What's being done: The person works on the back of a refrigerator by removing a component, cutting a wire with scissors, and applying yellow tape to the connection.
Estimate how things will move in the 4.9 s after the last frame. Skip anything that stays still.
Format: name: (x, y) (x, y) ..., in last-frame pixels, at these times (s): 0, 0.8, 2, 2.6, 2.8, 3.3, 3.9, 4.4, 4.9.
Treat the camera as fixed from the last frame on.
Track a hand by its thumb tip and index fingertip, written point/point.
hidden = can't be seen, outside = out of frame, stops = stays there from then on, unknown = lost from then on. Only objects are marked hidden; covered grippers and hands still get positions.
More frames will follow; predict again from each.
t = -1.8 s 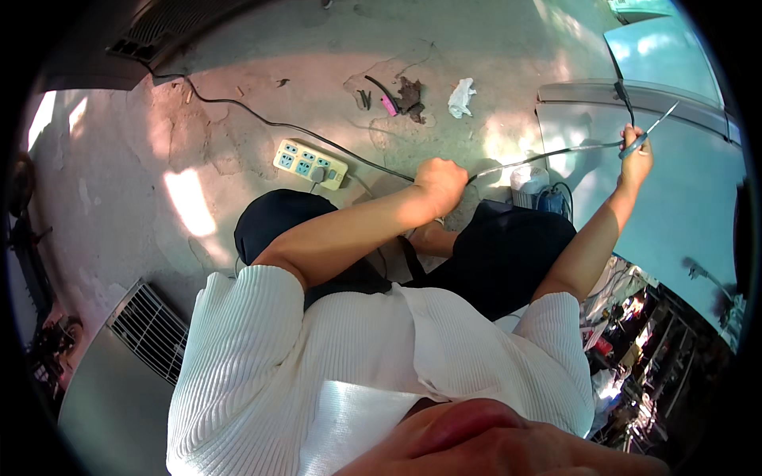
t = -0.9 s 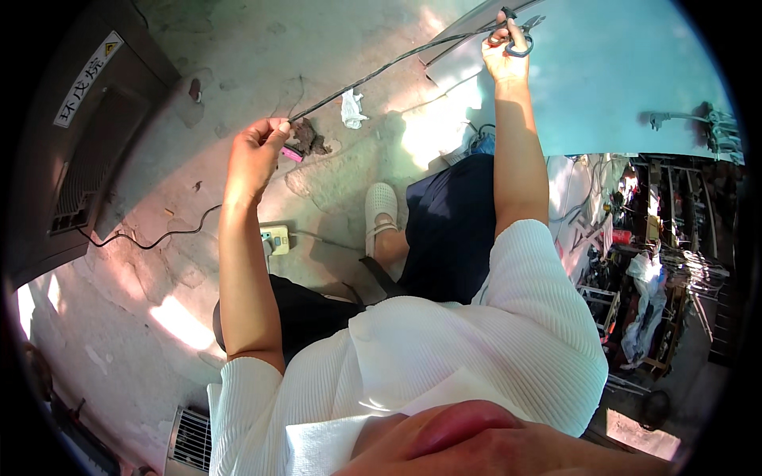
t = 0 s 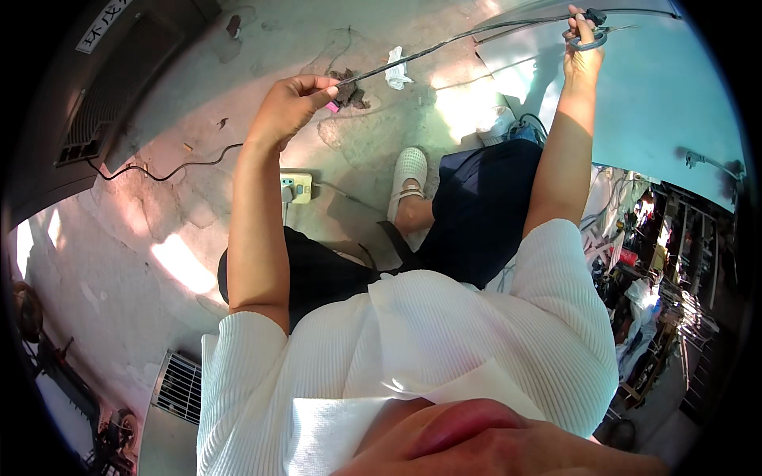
black power cord: (357, 77) (366, 93) (377, 69) (339, 125) (343, 112) (344, 118) (344, 122) (323, 139) (323, 139)
blue-handled scissors: (592, 35) (596, 30) (586, 36) (459, 54) (464, 61) (438, 134) (412, 132) (408, 129) (406, 129)
left hand: (339, 91)/(338, 89) (341, 104)/(337, 100) (344, 89)/(336, 88) (322, 128)/(319, 130) (332, 123)/(331, 126) (333, 127)/(329, 126) (333, 129)/(328, 123) (355, 143)/(352, 140) (361, 147)/(357, 145)
right hand: (580, 15)/(579, 10) (576, 7)/(576, 11) (568, 16)/(571, 18) (449, 63)/(458, 70) (448, 61)/(456, 73) (428, 143)/(437, 146) (402, 138)/(404, 150) (405, 131)/(399, 152) (398, 130)/(393, 148)

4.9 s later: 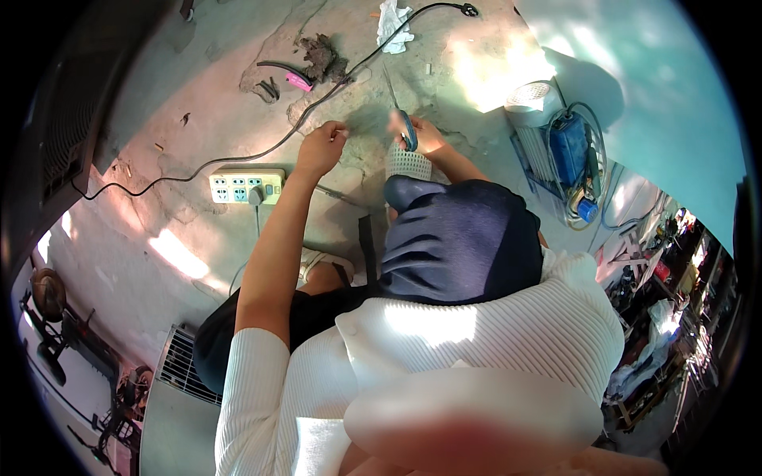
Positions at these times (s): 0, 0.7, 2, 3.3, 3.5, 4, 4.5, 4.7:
blue-handled scissors: (400, 113) (392, 116) (390, 113) (435, 112) stops
left hand: (345, 133)/(342, 129) (352, 137)/(349, 133) (357, 145)/(352, 140) (301, 263)/(294, 232) (347, 271)/(343, 241) (375, 334)/(375, 313) outside/(391, 449) unknown
right hand: (391, 113)/(390, 133) (385, 117)/(385, 133) (381, 118)/(390, 135) (518, 123)/(497, 77) (446, 259)/(446, 238) (482, 295)/(484, 253) (559, 413)/(549, 382) (542, 405)/(535, 396)

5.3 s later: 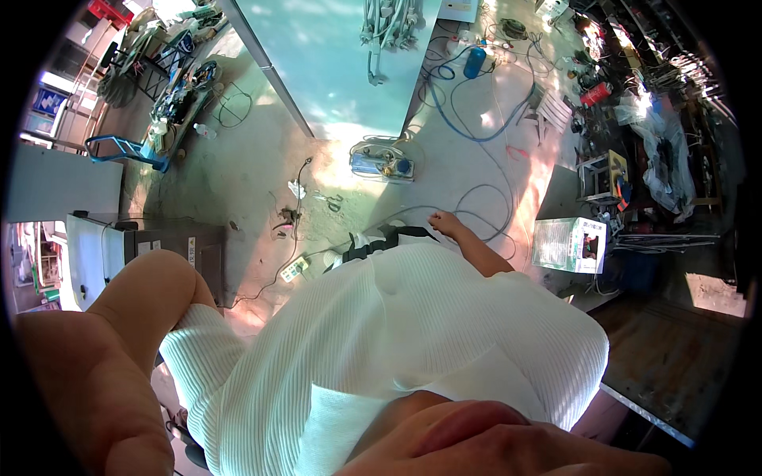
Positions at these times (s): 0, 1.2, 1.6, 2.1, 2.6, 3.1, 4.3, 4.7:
grey power cord with plug: hidden hidden hidden outside (481, 1) (487, 49) (434, 75) (428, 74)
left hand: outside (411, 456)/(498, 471) outside (180, 227)/(174, 210) (288, 170)/(287, 155) (355, 170)/(357, 154) (406, 122)/(408, 117) (398, 125)/(417, 131)
right hand: (428, 222)/(430, 221) (440, 98)/(440, 91) outside (400, 5)/(410, 5) (469, 28)/(477, 33) (477, 75)/(476, 72) (432, 91)/(421, 77) (425, 93)/(415, 81)

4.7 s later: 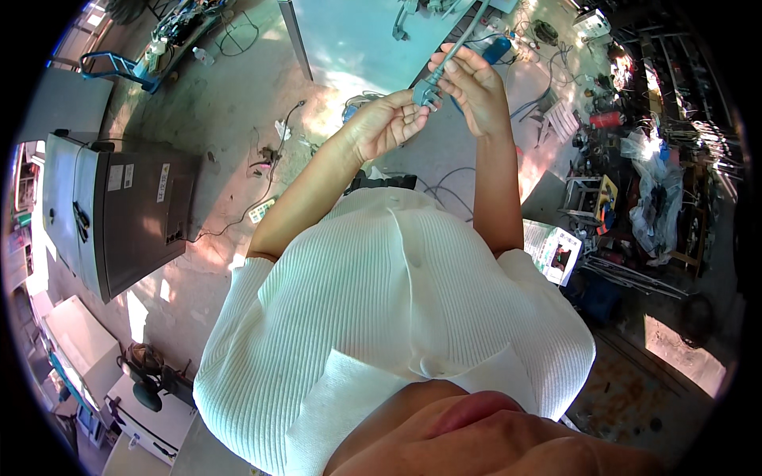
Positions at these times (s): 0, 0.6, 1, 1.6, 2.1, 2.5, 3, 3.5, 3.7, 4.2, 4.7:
grey power cord with plug: (458, 45) (455, 40) (446, 31) outside outside outside outside (436, 176) (416, 157) (398, 31) (344, 37)
left hand: (411, 88)/(429, 99) (404, 84)/(429, 98) (404, 78)/(430, 91) (327, 172)/(315, 161) (157, 308)/(163, 296) (163, 317)/(168, 313) (140, 298)/(146, 294) (116, 89)/(131, 65) outside (372, 38)/(374, 44) (215, 79)/(220, 70)
right hand: (450, 63)/(443, 48) (443, 60)/(438, 47) (435, 66)/(427, 56) unknown

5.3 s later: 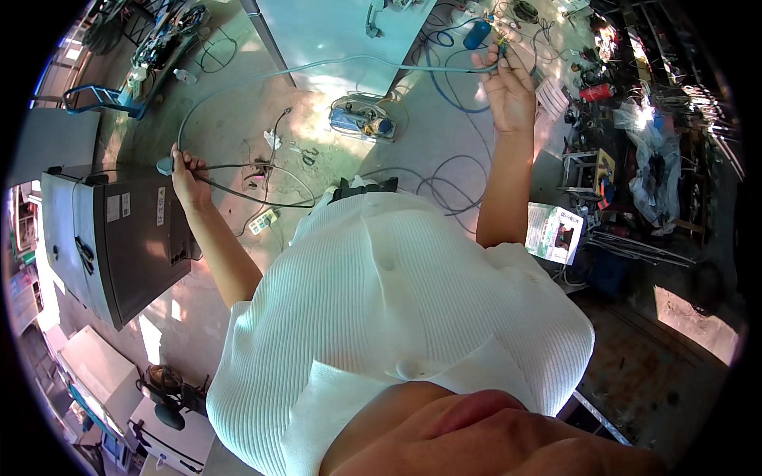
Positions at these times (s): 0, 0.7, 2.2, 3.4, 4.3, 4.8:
grey power cord with plug: (280, 73) (276, 84) (262, 105) (360, 142) (308, 171) (301, 186)
left hand: (175, 151)/(177, 142) (172, 156)/(175, 146) (191, 154)/(194, 145) (174, 146)/(182, 143) (150, 187)/(145, 184) (151, 212)/(147, 213)
right hand: (501, 60)/(495, 40) (487, 56)/(481, 35) (477, 53)/(495, 53) (631, 128)/(628, 121) (607, 113)/(611, 107) (587, 83)/(592, 75)

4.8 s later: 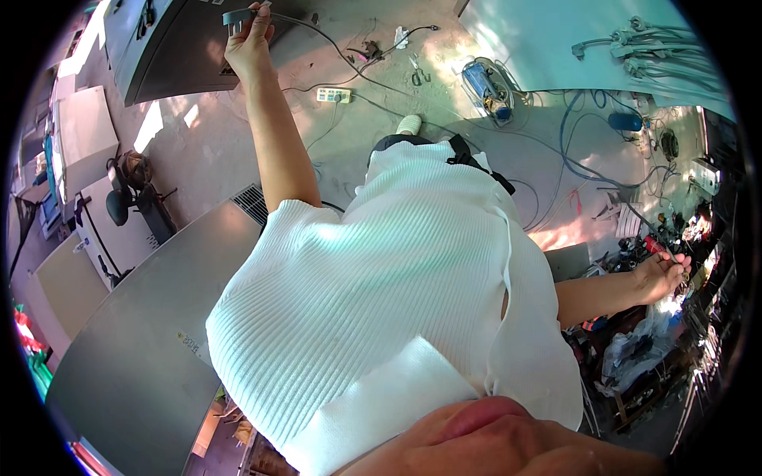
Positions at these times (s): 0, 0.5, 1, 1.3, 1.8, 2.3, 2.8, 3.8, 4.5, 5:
grey power cord with plug: (464, 124) (457, 137) (465, 141) (450, 151) (360, 98) (471, 109) (511, 116) (504, 71) (577, 141) (586, 142)
left hand: (264, 10)/(258, 8) (293, 8)/(287, 8) (289, 6)/(286, 8) (219, 26)/(220, 20) (158, 62)/(157, 58) (154, 65)/(155, 63) (164, 48)/(165, 44) (454, 11)/(461, 6) (585, 125)/(591, 109) (589, 117)/(597, 99)
right hand: (681, 270)/(687, 267) (686, 267)/(691, 262) (686, 268)/(690, 262) (682, 245)/(685, 239) (649, 183)/(652, 172) (641, 171)/(643, 162) (651, 192)/(656, 184) (638, 195)/(635, 167) (574, 154)/(572, 140) (580, 158)/(588, 146)

